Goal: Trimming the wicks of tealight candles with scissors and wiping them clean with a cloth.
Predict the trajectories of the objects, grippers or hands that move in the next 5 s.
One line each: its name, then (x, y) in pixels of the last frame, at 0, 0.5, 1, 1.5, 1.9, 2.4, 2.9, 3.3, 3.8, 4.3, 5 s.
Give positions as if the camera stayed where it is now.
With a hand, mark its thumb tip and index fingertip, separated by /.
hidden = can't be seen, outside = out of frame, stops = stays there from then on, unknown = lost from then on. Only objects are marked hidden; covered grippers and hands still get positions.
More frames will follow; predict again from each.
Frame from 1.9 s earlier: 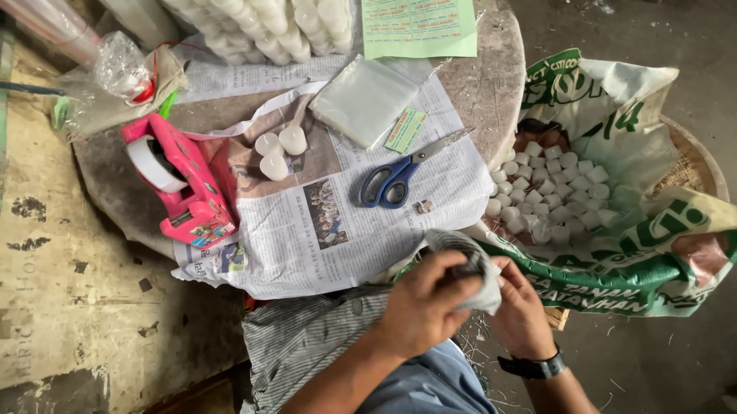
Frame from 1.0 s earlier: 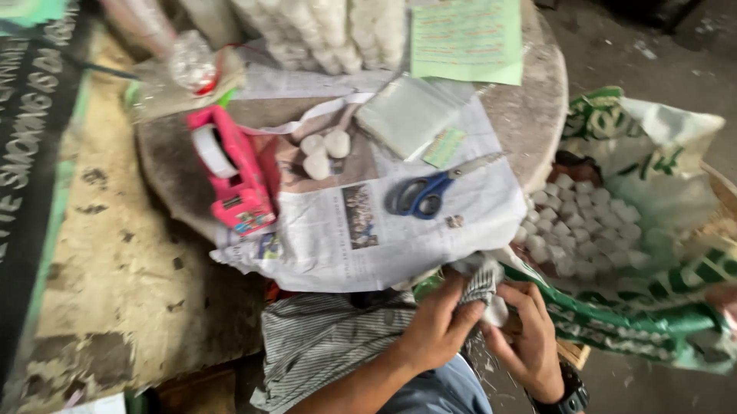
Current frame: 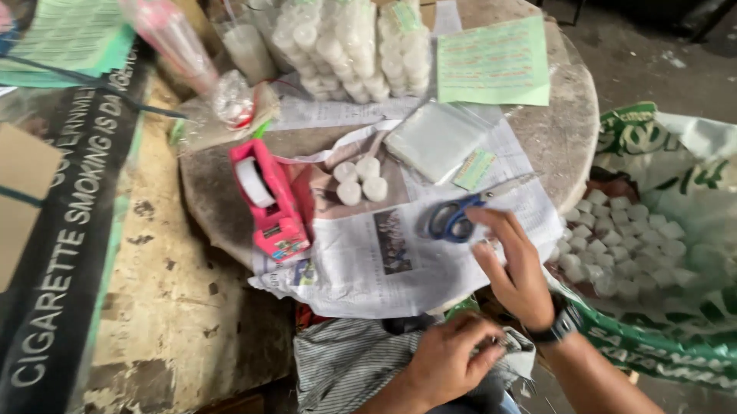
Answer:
blue-handled scissors: (474, 202) (474, 202) (488, 198) (489, 204) (517, 326) (525, 357) (545, 346) (541, 343) (530, 353) (526, 352) (510, 346)
grey striped cloth: (380, 356) (417, 353) stops
white tealight candle: hidden hidden hidden (573, 230) (664, 304) (635, 335) (599, 338) (590, 339) (584, 340) (577, 347) (580, 341)
left hand: (504, 357)/(505, 335) (550, 263)/(549, 241) (474, 222)/(484, 187) (466, 231)/(484, 200) (528, 373)/(540, 351) outside/(521, 351) (543, 391)/(541, 329) (537, 380)/(535, 337) (512, 380)/(518, 351) (535, 396)/(519, 343) (520, 379)/(509, 342)
right hand: (478, 242)/(464, 215) (717, 327)/(677, 340) (556, 243)/(559, 234) (573, 239)/(583, 227) (698, 317)/(657, 293) (669, 344)/(619, 319) (640, 339)/(594, 329) (621, 335)/(586, 325) (612, 337)/(586, 324) (608, 346)/(571, 340) (613, 345)/(581, 331)

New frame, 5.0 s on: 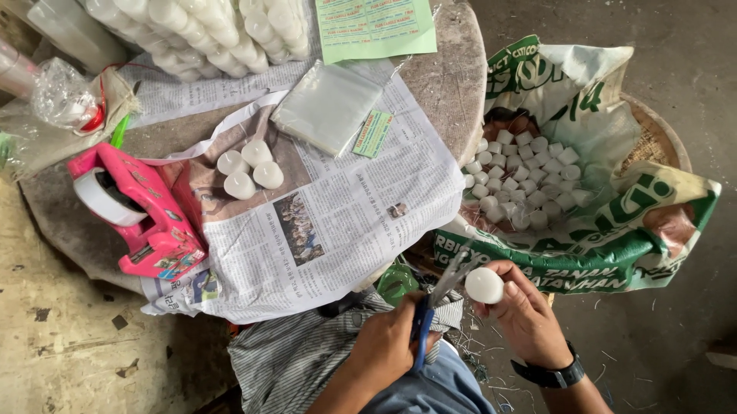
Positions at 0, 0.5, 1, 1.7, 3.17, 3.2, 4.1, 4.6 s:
blue-handled scissors: (431, 302) (429, 315) (445, 308) (446, 315) (438, 319) (438, 319) (432, 311) (435, 313)
white tealight candle: (484, 285) (492, 277) (495, 278) (503, 275) (494, 267) (494, 267) (487, 269) (496, 267)
left hand: (439, 333)/(426, 300) (433, 345)/(420, 302) (435, 337)/(428, 301) (440, 350)/(426, 323) (433, 352)/(420, 325) (432, 351)/(420, 324) (419, 342)/(411, 311) (423, 348)/(413, 321)
right hand: (510, 283)/(484, 275) (502, 294)/(503, 269) (497, 295)/(511, 275) (497, 291)/(524, 278) (516, 274)/(499, 250) (515, 274)/(498, 251) (500, 285)/(496, 255) (495, 286)/(508, 262)

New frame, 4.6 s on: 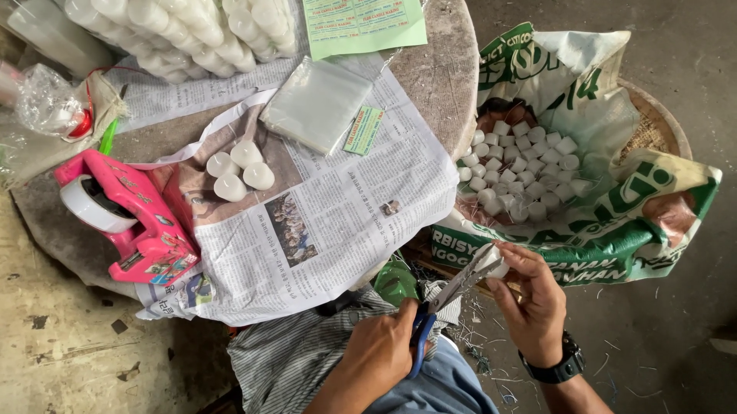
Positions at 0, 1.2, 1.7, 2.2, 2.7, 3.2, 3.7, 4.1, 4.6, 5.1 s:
blue-handled scissors: (433, 308) (436, 312) (381, 178) (366, 172) stops
grey striped cloth: (311, 350) (311, 350) (311, 350) (332, 345) (305, 359) (308, 348) (307, 349) (304, 353) (302, 358) (291, 367)
white tealight candle: (492, 261) (495, 261) (507, 258) (491, 261) (482, 272) (473, 282) (486, 296) (477, 302) (474, 289) (462, 294)
left hand: (422, 344)/(411, 317) (431, 347)/(416, 323) (363, 203)/(366, 187) (427, 318)/(438, 303) (454, 297)/(460, 284) (412, 289)/(409, 281) (452, 293)/(452, 280) (459, 314)/(456, 302) (444, 312)/(439, 307) (431, 295)/(429, 285)
right hand: (492, 280)/(504, 256) (493, 276)/(505, 263) (522, 273)/(519, 246) (495, 278)/(498, 242) (449, 300)/(458, 275) (488, 296)/(469, 261) (493, 308)/(481, 263) (483, 311)/(473, 267) (492, 293)/(474, 266) (470, 310)/(456, 276)

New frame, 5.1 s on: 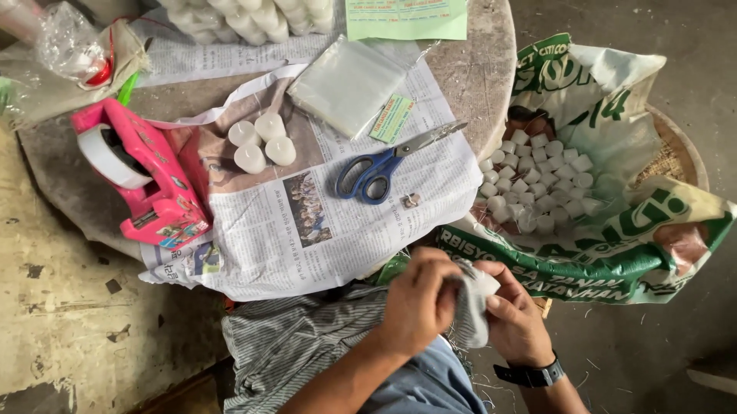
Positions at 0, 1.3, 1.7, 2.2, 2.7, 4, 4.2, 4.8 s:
blue-handled scissors: (391, 158) (391, 158) (391, 158) (391, 158) (391, 158) (391, 158) (391, 158) (405, 146)
grey striped cloth: (322, 330) (324, 321) (331, 316) (328, 319) (313, 329) (341, 324) stops
white tealight candle: (485, 284) (425, 248) (443, 262) (468, 283) hidden (265, 169) stops
left hand: (459, 280)/(458, 270) (394, 228)/(403, 214) (463, 305)/(465, 272) (434, 271)/(433, 250) (423, 258)/(431, 247) (520, 289)/(560, 209) (479, 174)/(480, 149) (398, 156)/(406, 129)
right hand: (492, 300)/(480, 267) (427, 339)/(427, 303) (481, 296)/(470, 264) (477, 302)/(463, 265) (453, 296)/(442, 266) (448, 295)/(458, 296) (505, 308)/(490, 270) (489, 169)/(490, 159)

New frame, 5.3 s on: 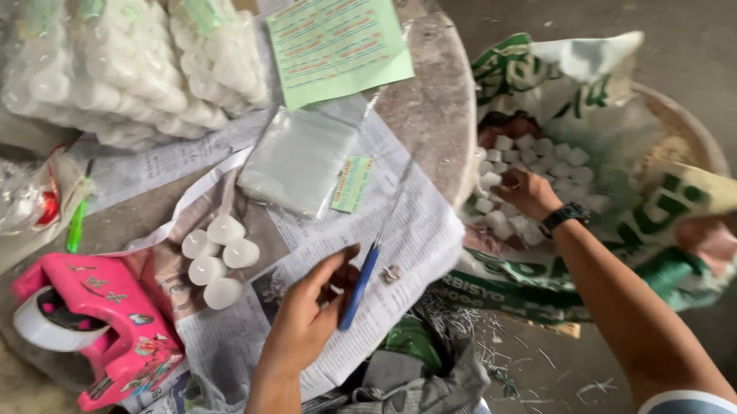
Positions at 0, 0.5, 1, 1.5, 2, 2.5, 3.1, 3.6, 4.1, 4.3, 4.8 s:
blue-handled scissors: (375, 245) (451, 397) (439, 379) (454, 370) (461, 369) (460, 375) (455, 375) (463, 375) (458, 380) (448, 388) (450, 376)
white tealight candle: (491, 182) (576, 340) (558, 330) (548, 356) (530, 361) (537, 359) (540, 349) (540, 349) (543, 343) (552, 337) (536, 344)
left hand: (352, 294)/(357, 251) outside outside/(423, 377) outside/(437, 365) outside/(446, 366) outside/(447, 387) outside/(441, 386) outside/(446, 381) outside/(447, 395) outside/(434, 398) outside/(434, 388)
right hand: (493, 191)/(502, 185) (603, 363)/(571, 316) (578, 355)/(563, 311) (565, 387)/(553, 328) (532, 388)/(535, 341) (535, 379)/(547, 356) (538, 368)/(552, 335) (541, 374)/(547, 335) (549, 370)/(555, 331) (564, 361)/(556, 320) (560, 365)/(547, 325)

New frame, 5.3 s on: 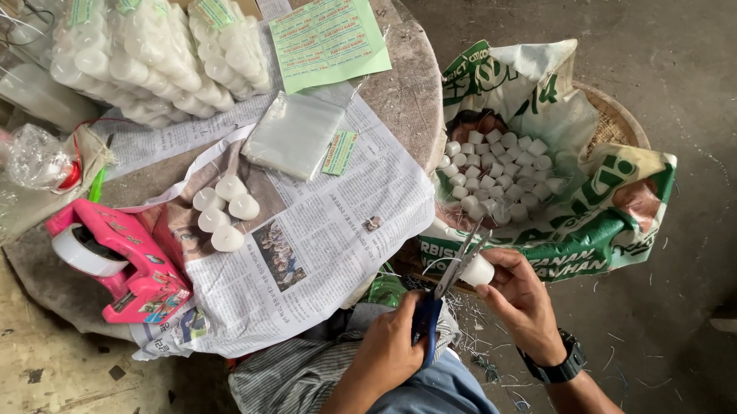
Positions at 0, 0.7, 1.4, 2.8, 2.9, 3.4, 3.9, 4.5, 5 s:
blue-handled scissors: (436, 297) (427, 307) (435, 305) (361, 186) (363, 179) (356, 188) stops
white tealight candle: (476, 270) (483, 259) (487, 262) (488, 259) (489, 258) (490, 257) (481, 262) (470, 268) (472, 272)
left hand: (431, 332)/(428, 305) (426, 343)/(416, 307) (429, 339)/(422, 302) (337, 213)/(346, 196) (347, 202)/(351, 205) (433, 325)/(435, 315) (455, 274)/(445, 263) (434, 254)/(429, 240) (422, 276)/(436, 260)
right hand: (483, 287)/(484, 259) (497, 272)/(490, 244) (495, 281)/(503, 256) (493, 275)/(501, 251) (494, 275)/(502, 250) (494, 270)/(497, 245) (453, 296)/(466, 256) (481, 282)/(477, 256) (491, 277)/(472, 260)

